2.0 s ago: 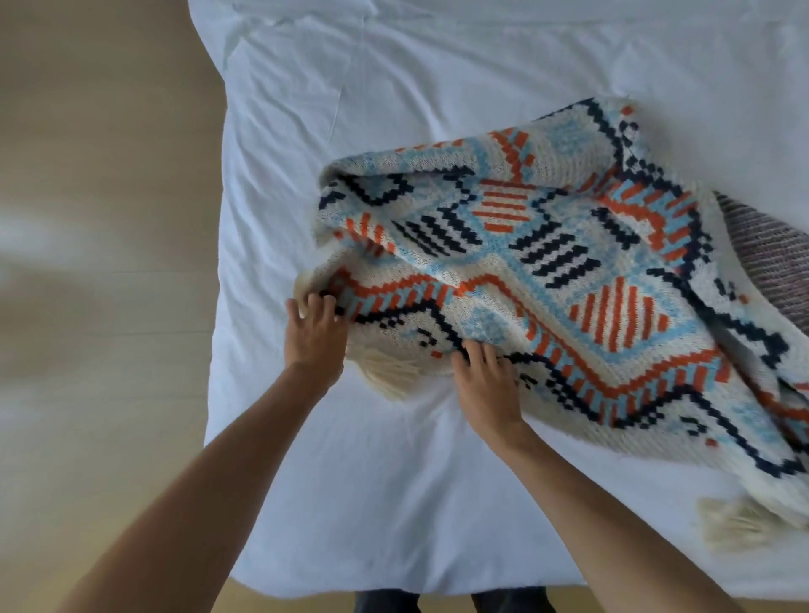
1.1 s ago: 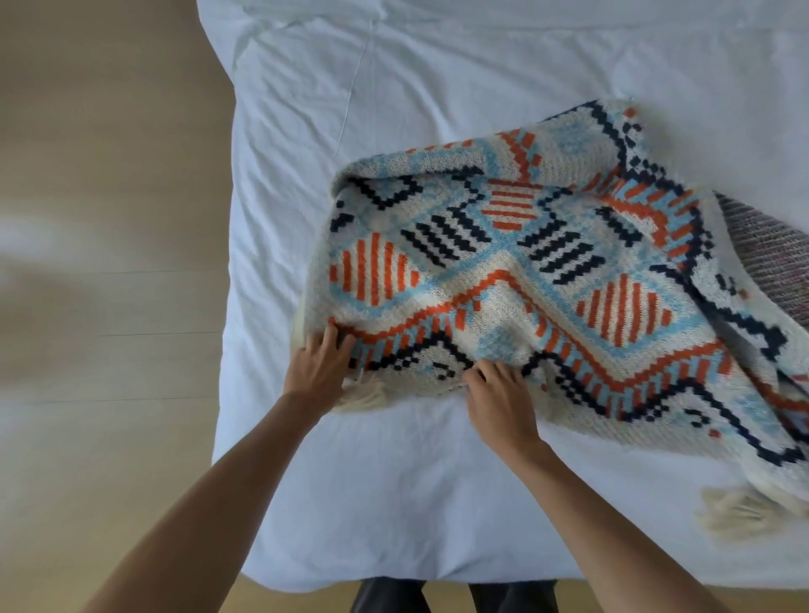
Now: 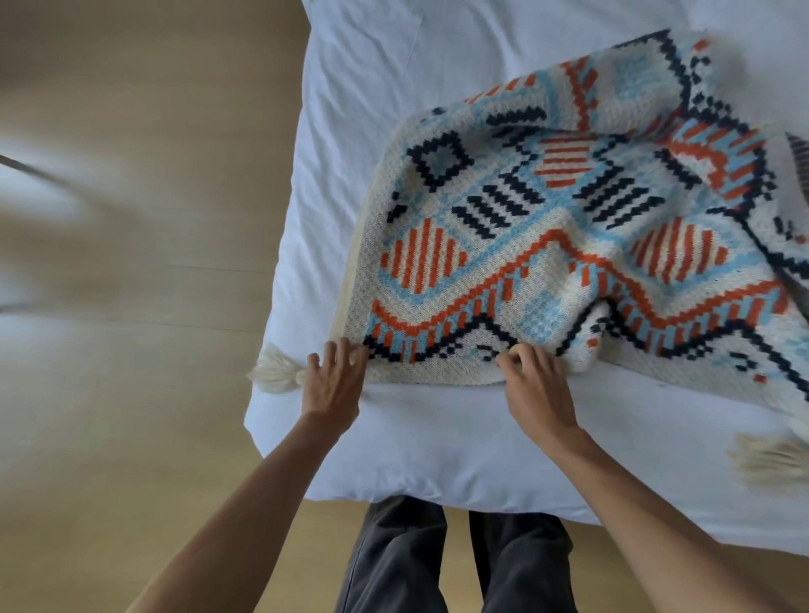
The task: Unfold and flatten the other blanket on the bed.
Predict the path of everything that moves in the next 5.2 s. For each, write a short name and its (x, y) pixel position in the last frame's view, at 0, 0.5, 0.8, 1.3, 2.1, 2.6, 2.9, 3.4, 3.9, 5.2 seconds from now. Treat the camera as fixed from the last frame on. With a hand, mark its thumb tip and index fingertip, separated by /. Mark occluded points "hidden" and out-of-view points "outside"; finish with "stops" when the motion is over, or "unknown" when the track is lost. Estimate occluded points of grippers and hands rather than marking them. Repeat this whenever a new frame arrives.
patterned knit blanket with tassels: (594, 227) (612, 255) (619, 250) (619, 234) (606, 255) (612, 268) (612, 271) (614, 219) (569, 211) (582, 201)
left hand: (341, 395)/(352, 355) (347, 410)/(350, 383) (374, 324)/(380, 310) (435, 157)/(435, 138) (508, 173)/(474, 174) (534, 209)/(523, 208) (511, 223)/(519, 211) (473, 112)/(485, 82) (405, 113)/(390, 87) (443, 164)/(439, 123)
right hand: (531, 389)/(517, 373) (508, 437)/(508, 424) (509, 330)/(507, 325) (512, 125)/(493, 105) (549, 173)/(544, 161) (573, 206)/(568, 207) (572, 207)/(557, 188) (556, 95)/(552, 95) (510, 91)/(491, 73) (501, 182)/(496, 156)

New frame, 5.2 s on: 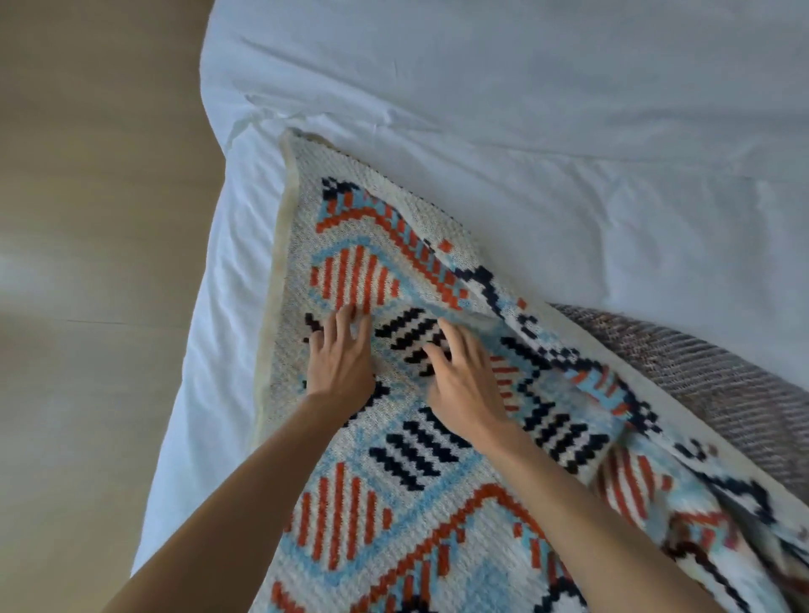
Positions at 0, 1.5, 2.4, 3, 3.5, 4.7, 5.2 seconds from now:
patterned knit blanket with tassels: (525, 423) (725, 480) (635, 374) (605, 353) (646, 368) (658, 423) (688, 431)
left hand: (370, 354)/(366, 308) (768, 346)/(774, 324) (644, 235)/(648, 216) (658, 234)/(643, 203) (744, 363)/(735, 333) outside outside
right hand: (436, 379)/(430, 347) outside outside (742, 260)/(753, 236) (791, 368)/(796, 343) outside outside

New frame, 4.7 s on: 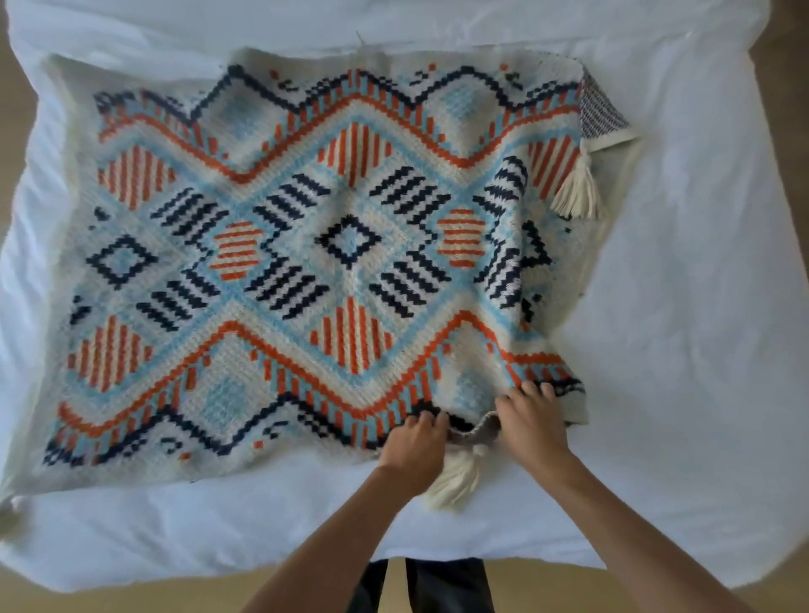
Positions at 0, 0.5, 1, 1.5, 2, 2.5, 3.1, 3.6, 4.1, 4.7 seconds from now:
patterned knit blanket with tassels: (341, 253) (350, 251) (364, 255) (351, 252) (351, 254) (350, 252) (368, 256) (379, 257) stops
left hand: (426, 436)/(436, 420) (458, 441)/(458, 420) (556, 429)/(536, 383) (438, 383)/(435, 381) (442, 417)/(458, 373) (473, 425)/(476, 394) (604, 439)/(587, 413) (625, 421)/(618, 410) (646, 431)/(637, 431) (637, 470)/(635, 443)
right hand: (518, 436)/(512, 427) (545, 434)/(547, 404) (560, 390)/(546, 376) (497, 400)/(463, 365) (581, 406)/(550, 393) (560, 403)/(534, 389) (686, 416)/(659, 375) (725, 397)/(726, 399) (706, 465)/(700, 428) (762, 473)/(736, 422)

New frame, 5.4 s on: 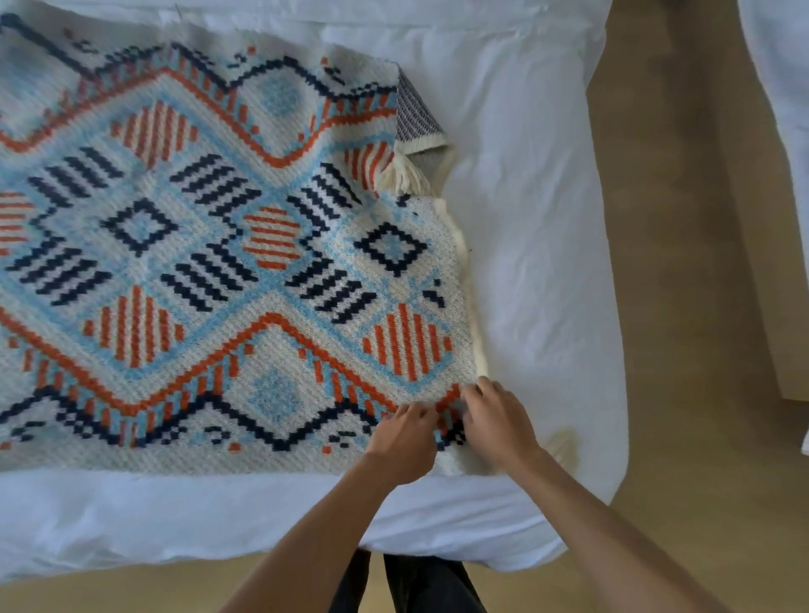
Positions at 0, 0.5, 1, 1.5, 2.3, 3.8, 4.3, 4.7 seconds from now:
patterned knit blanket with tassels: (152, 230) (152, 230) (208, 219) (248, 187) (207, 181) (84, 219) (37, 243) (13, 249)
left hand: (430, 428)/(431, 415) (364, 214)/(367, 197) (400, 141)/(410, 116) (451, 147)/(440, 112) (415, 146)/(412, 117) (333, 293)/(358, 240) (189, 288)/(216, 256) (94, 297)/(117, 281)
right hand: (469, 403)/(463, 393) (446, 188)/(441, 182) (456, 122)/(457, 107) (449, 87)/(451, 77) (442, 143)/(442, 122) (283, 408)/(289, 403) (149, 440)/(159, 425) (48, 458)/(61, 442)

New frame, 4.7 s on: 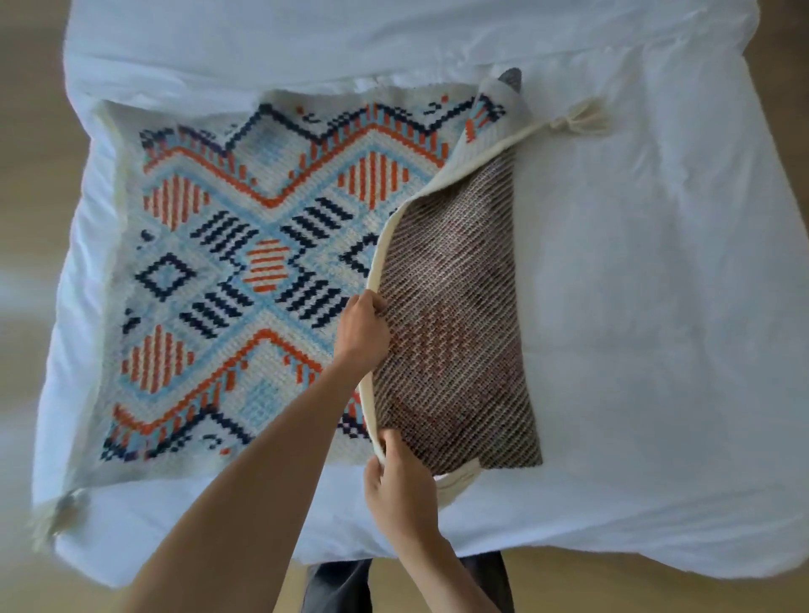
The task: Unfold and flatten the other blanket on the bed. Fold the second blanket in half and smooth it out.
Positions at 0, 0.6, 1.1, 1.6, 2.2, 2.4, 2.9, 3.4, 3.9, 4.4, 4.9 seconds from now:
patterned knit blanket with tassels: (322, 284) (254, 289) (240, 293) (240, 285) stops
left hand: (369, 319)/(381, 305) (199, 330)/(218, 310) (121, 348)/(142, 321) (94, 369)/(108, 335) (45, 504)/(60, 486) (40, 505)/(60, 481) outside outside outside outside (39, 120)/(30, 120)
right hand: (376, 452)/(376, 440) (180, 443)/(185, 436) (82, 449)/(87, 442) (60, 469)/(69, 441) (121, 463)/(131, 443) (109, 469)/(123, 447) (1, 495)/(33, 485) outside outside outside (10, 231)/(17, 233)

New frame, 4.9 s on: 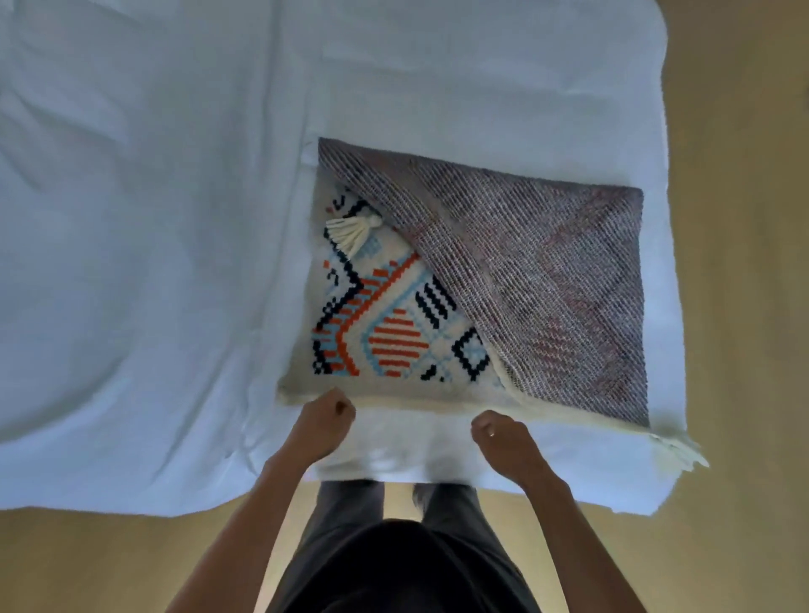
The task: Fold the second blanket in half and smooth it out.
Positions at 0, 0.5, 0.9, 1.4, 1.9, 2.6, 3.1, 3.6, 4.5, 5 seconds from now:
patterned knit blanket with tassels: (480, 288) (480, 288) (476, 289) (481, 285) (484, 278) (472, 279) (461, 277) (468, 280) (476, 285) (467, 286)
left hand: (346, 409)/(344, 421) (372, 280)/(373, 268) (366, 242)/(383, 209) (331, 311)/(329, 315) (323, 328)/(321, 310) (316, 370)/(289, 359) (296, 400)/(275, 406) (336, 345)/(334, 309) (324, 374)/(310, 346) (314, 321)/(308, 321)
right hand: (477, 424)/(471, 430) (452, 341)/(453, 327) (460, 314)/(463, 291) (459, 326)/(455, 307) (437, 319)/(435, 312) (394, 362)/(397, 335) (396, 356)/(399, 336) (398, 352)/(398, 349) (382, 382)/(380, 375) (369, 334)/(360, 326)

